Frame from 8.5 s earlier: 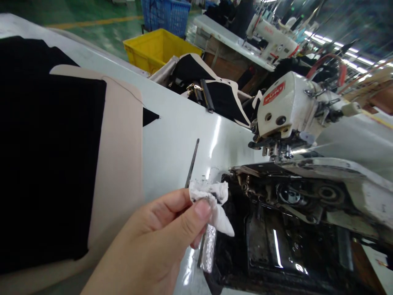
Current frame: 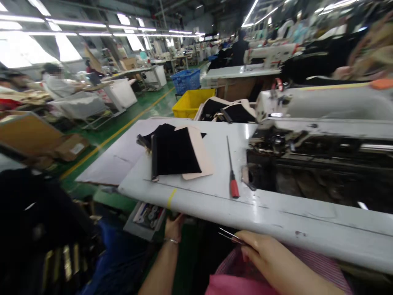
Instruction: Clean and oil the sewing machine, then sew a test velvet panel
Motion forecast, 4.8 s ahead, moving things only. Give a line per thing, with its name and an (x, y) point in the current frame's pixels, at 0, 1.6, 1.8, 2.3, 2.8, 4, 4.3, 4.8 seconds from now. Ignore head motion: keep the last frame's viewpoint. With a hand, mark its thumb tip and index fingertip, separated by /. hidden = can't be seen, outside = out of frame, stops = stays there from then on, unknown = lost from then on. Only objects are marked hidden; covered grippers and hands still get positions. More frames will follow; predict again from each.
metal tweezers: (232, 236) (354, 224) stops
crumpled white tissue: hidden hidden hidden (259, 257) (244, 254) (273, 228) (251, 191) (267, 139)
left hand: (182, 211)/(180, 212) (212, 190)/(210, 205) (215, 202)/(213, 217) (257, 251)/(255, 258) (228, 219)/(231, 228) (279, 227)/(273, 215) (256, 183)/(251, 186) (272, 138)/(269, 142)
right hand: (244, 248)/(230, 241) (366, 275)/(359, 283) (342, 280)/(336, 291) (275, 264)/(258, 245) (253, 281)/(246, 249) (269, 227)/(277, 241) (277, 206)/(267, 208) (280, 199)/(273, 197)

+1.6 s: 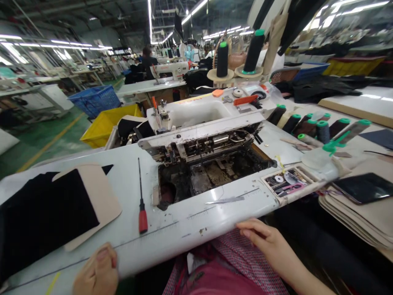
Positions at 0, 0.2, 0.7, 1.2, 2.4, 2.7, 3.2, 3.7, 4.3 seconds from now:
crumpled white tissue: hidden hidden (188, 275) outside (165, 254) (148, 222) (162, 156) (165, 157) (169, 158)
left hand: (106, 247)/(114, 264) (110, 261)/(119, 278) (183, 272)/(185, 279) (126, 274)/(131, 284) (157, 258)/(164, 240) (149, 211)/(151, 214) (165, 154)/(165, 158) stops
right hand: (244, 232)/(246, 239) (236, 247)/(238, 257) (202, 269)/(188, 259) outside/(179, 273) (162, 256)/(181, 258) (171, 225)/(171, 227) (184, 209)/(181, 208) stops

